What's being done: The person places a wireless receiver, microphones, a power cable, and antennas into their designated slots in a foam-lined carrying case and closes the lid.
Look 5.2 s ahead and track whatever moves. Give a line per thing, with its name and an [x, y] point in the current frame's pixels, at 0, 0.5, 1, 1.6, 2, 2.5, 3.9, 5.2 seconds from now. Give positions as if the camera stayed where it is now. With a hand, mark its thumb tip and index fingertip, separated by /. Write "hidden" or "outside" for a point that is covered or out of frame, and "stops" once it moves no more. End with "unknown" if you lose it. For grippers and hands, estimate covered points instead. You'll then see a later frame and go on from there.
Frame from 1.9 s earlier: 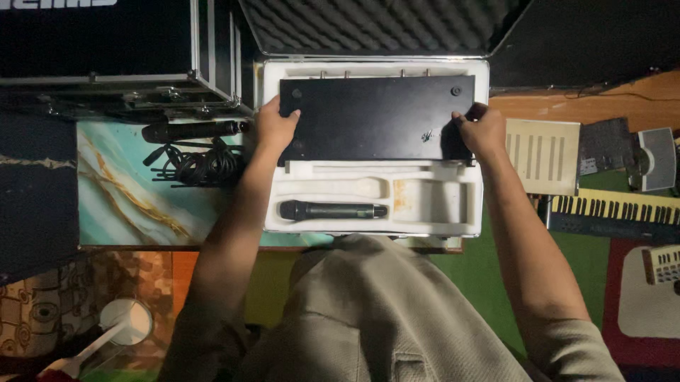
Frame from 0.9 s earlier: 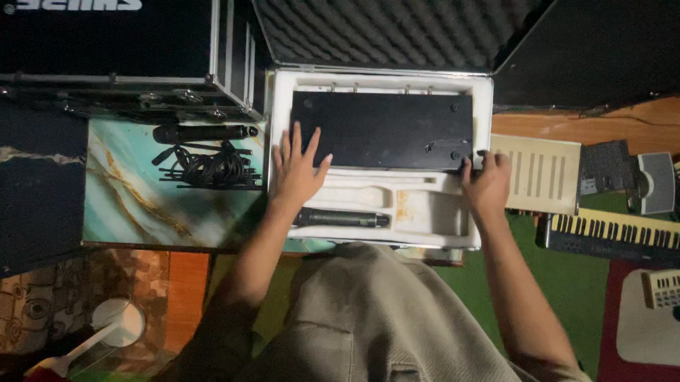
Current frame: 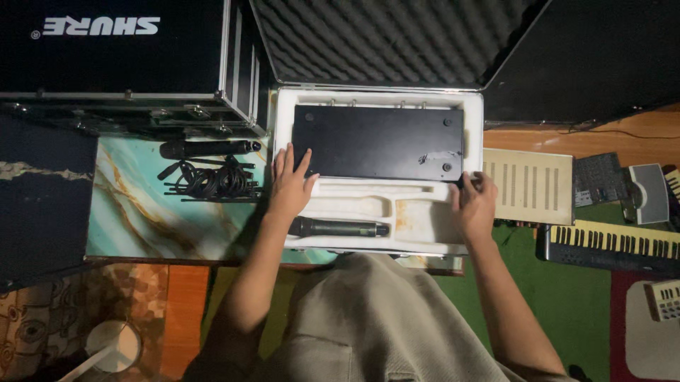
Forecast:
black rectangular wireless receiver: [377, 142] [377, 139] [379, 134] [382, 146] [410, 168] stops
left hand: [317, 176]/[310, 149] [315, 173]/[307, 147] [374, 164]/[374, 136] [353, 154]/[348, 125] [334, 154]/[330, 126] [335, 151]/[330, 123] [378, 195]/[364, 148] outside
right hand: [454, 188]/[466, 175] [439, 193]/[465, 169] [378, 159]/[383, 130] [404, 152]/[413, 124] [452, 161]/[464, 134] [452, 156]/[465, 129] [447, 194]/[476, 156] [297, 359]/[265, 335]

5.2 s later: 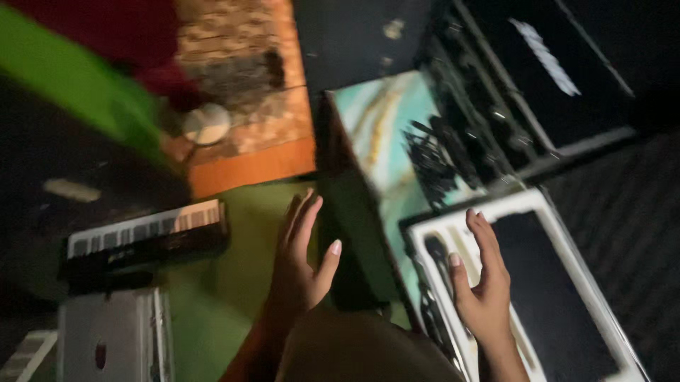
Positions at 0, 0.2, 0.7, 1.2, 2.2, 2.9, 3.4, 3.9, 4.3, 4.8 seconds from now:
black handheld wireless microphone: [455, 149] [455, 149] [455, 149] [455, 149] [455, 149] [455, 149] [451, 167] [439, 172] [445, 174] [455, 186]
left hand: [335, 244]/[316, 201] [274, 257]/[252, 218] [228, 247]/[209, 214] [226, 193]/[210, 159] [386, 107]/[408, 82] [443, 129]/[419, 131] [440, 127]/[438, 124] [430, 133]/[424, 134] [434, 127]/[437, 124] [438, 120]/[447, 111]
right hand: [457, 256]/[470, 220] [403, 249]/[413, 210] [349, 229]/[361, 199] [332, 189]/[341, 158] [425, 174]/[456, 169] [476, 214]/[466, 228] [483, 201]/[490, 207] [473, 192]/[473, 199] [486, 208]/[490, 208] [515, 236]/[530, 232]

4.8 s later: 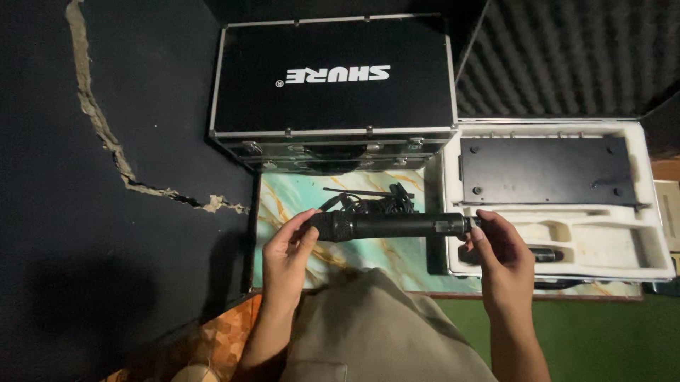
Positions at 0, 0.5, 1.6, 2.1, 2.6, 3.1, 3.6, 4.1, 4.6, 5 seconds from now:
black handheld wireless microphone: [389, 225] [412, 248] [423, 249] [450, 280] [511, 257] [552, 258] [559, 256] [537, 253] [530, 255] [522, 252]
left hand: [315, 230]/[312, 210] [336, 256]/[333, 233] [433, 269]/[430, 238] [458, 307]/[457, 277] [451, 279]/[457, 263] [516, 275]/[512, 260] [534, 275]/[526, 257] [512, 266]/[509, 254] [506, 270]/[508, 258] [501, 267]/[499, 260]
right hand: [473, 232]/[478, 212] [500, 263]/[502, 242] [477, 288]/[474, 272] [484, 268]/[501, 221] [581, 273]/[605, 248] [671, 280]/[660, 255] [655, 287]/[656, 254] [616, 277]/[619, 252] [606, 277]/[605, 253] [595, 275]/[594, 248]

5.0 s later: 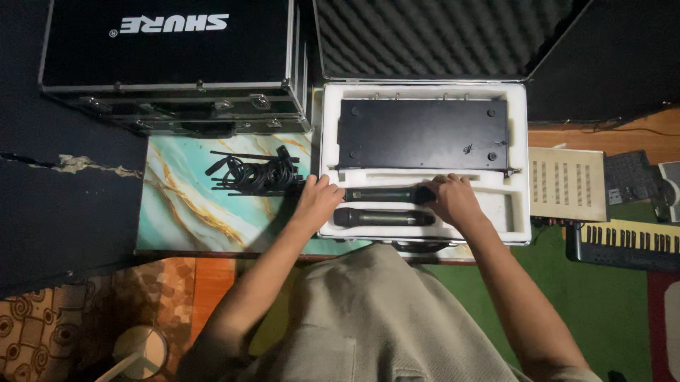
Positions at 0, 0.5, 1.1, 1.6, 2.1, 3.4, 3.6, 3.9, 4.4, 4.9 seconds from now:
black handheld wireless microphone: [387, 194] [383, 190] [373, 195] stops
left hand: [342, 201]/[341, 195] [340, 196]/[337, 194] [374, 209]/[368, 178] [368, 222]/[357, 182] [314, 254]/[277, 220] [70, 295]/[45, 271] [68, 277]/[46, 255] [93, 253]/[81, 230] [205, 197]/[202, 180] [213, 197]/[210, 182]
right hand: [425, 207]/[427, 183] [430, 199]/[422, 182] [386, 210]/[395, 179] [393, 216]/[406, 180] [366, 246]/[375, 201] [183, 252]/[194, 219] [170, 245]/[178, 211] [192, 237]/[204, 209] [237, 181]/[258, 173] [251, 179]/[259, 177]

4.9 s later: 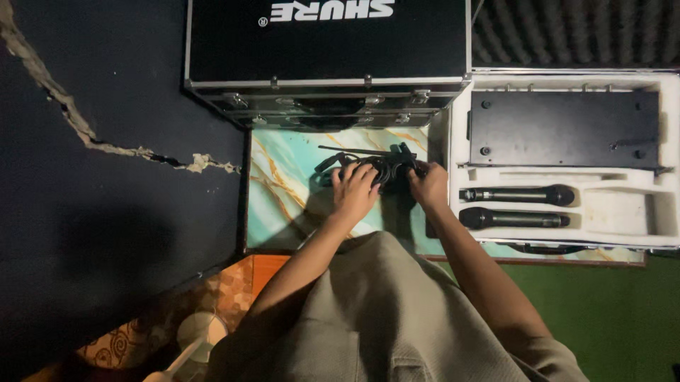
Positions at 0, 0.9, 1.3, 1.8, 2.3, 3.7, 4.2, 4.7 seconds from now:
coiled black power cable: [401, 172] [406, 165] [405, 159] [416, 151] [413, 170] [395, 200] [401, 199] [403, 200]
left hand: [377, 186]/[375, 170] [386, 175]/[383, 161] [398, 168]/[404, 168] [377, 191]/[401, 207] [375, 173]/[381, 161] [398, 205]/[403, 208] [402, 200]/[404, 204] [407, 203]/[413, 185]
right hand: [410, 168]/[415, 166] [416, 169]/[415, 169] [420, 166]/[420, 168] [430, 162]/[427, 162] [430, 177]/[433, 180] [413, 204]/[409, 170] [423, 201]/[420, 182] [426, 209]/[425, 189]

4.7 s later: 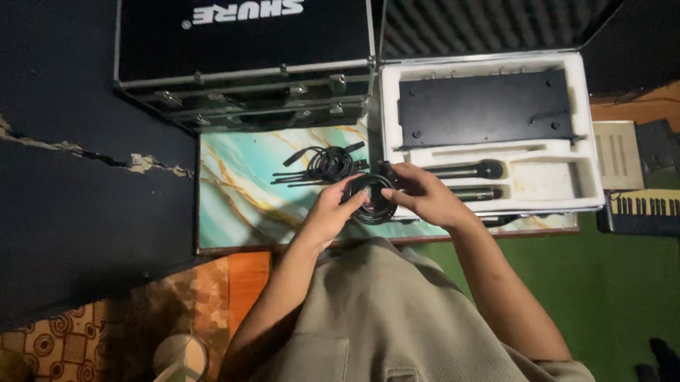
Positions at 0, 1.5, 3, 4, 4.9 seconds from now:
coiled black power cable: [371, 198] outside outside [615, 167] [630, 162]
left hand: [366, 194]/[370, 177] outside outside [609, 165]/[600, 160] [621, 173]/[611, 143]
right hand: [384, 197]/[381, 178] outside outside [617, 167]/[615, 154] [635, 165]/[636, 143]

